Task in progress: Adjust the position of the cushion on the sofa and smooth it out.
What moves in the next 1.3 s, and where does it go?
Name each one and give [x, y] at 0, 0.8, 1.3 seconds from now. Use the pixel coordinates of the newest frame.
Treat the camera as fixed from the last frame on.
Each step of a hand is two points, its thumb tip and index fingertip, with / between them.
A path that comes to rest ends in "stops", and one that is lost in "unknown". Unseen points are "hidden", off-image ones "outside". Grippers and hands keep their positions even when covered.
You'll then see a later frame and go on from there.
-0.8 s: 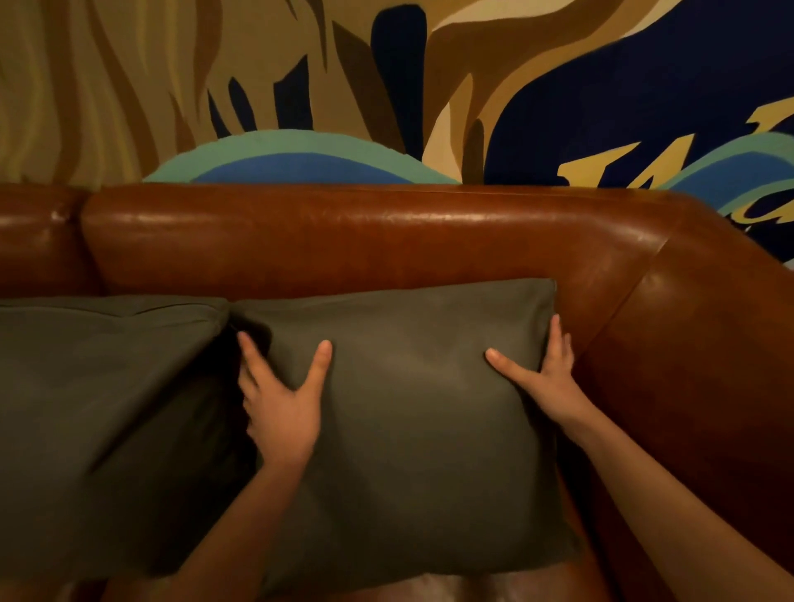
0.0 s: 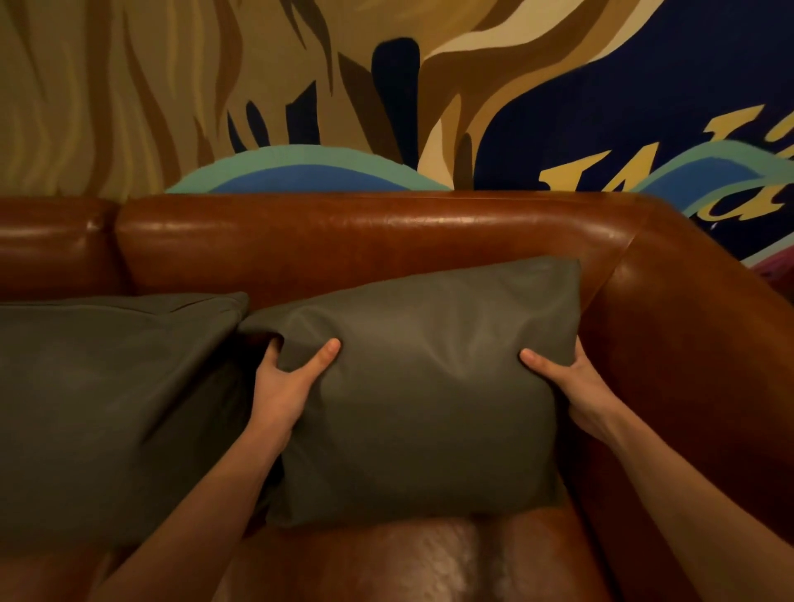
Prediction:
left hand: [335, 342]/[301, 326] [340, 316]/[273, 294] [410, 373]/[391, 326]
right hand: [514, 358]/[537, 322] [499, 348]/[531, 301] [418, 367]/[421, 323]

